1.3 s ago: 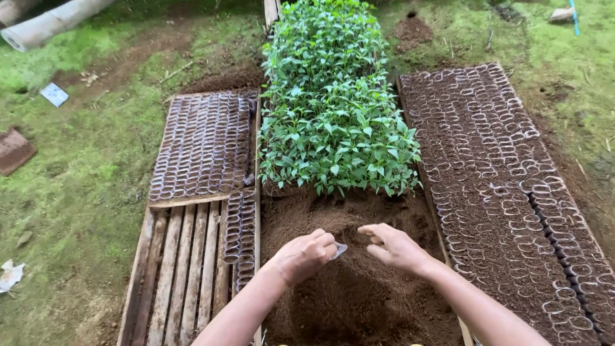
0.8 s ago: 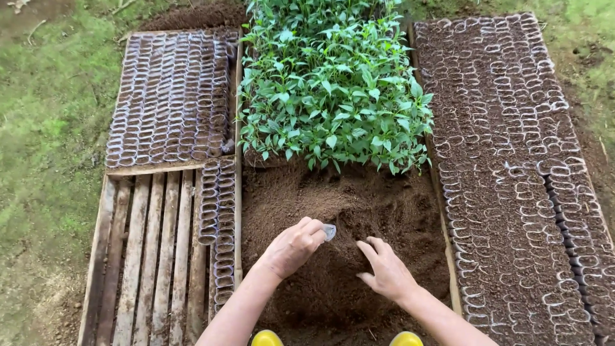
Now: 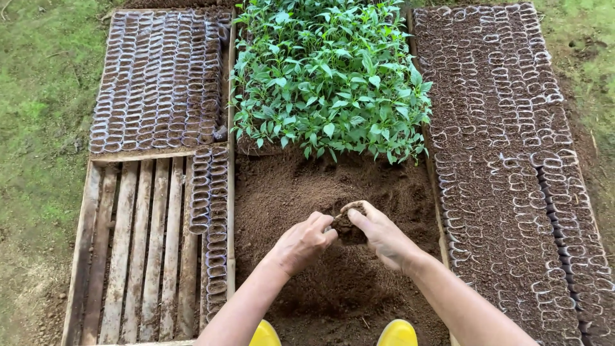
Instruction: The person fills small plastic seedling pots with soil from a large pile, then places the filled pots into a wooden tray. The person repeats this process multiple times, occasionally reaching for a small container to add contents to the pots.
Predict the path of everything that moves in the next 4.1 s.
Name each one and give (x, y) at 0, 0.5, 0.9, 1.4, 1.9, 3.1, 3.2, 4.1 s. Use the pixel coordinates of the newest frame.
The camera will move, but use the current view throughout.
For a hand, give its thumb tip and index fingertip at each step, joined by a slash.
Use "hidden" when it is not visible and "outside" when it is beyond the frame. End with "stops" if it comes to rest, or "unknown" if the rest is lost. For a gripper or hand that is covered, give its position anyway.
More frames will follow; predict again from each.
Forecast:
handful of brown soil: hidden hidden (367, 223) (364, 227) (327, 213) (340, 219) (337, 221) hidden
left hand: (327, 233)/(328, 237) (327, 232)/(328, 233) (322, 229)/(324, 234) (327, 231)/(329, 237) (324, 231)/(326, 233) (330, 236)/(328, 235) (329, 237)/(327, 235) (341, 244)/(335, 217)
right hand: (350, 214)/(342, 213) (336, 203)/(326, 184) (354, 219)/(362, 208) (359, 216)/(351, 211) (314, 221)/(318, 203) (351, 231)/(333, 209) (351, 231)/(329, 211) (337, 238)/(332, 227)

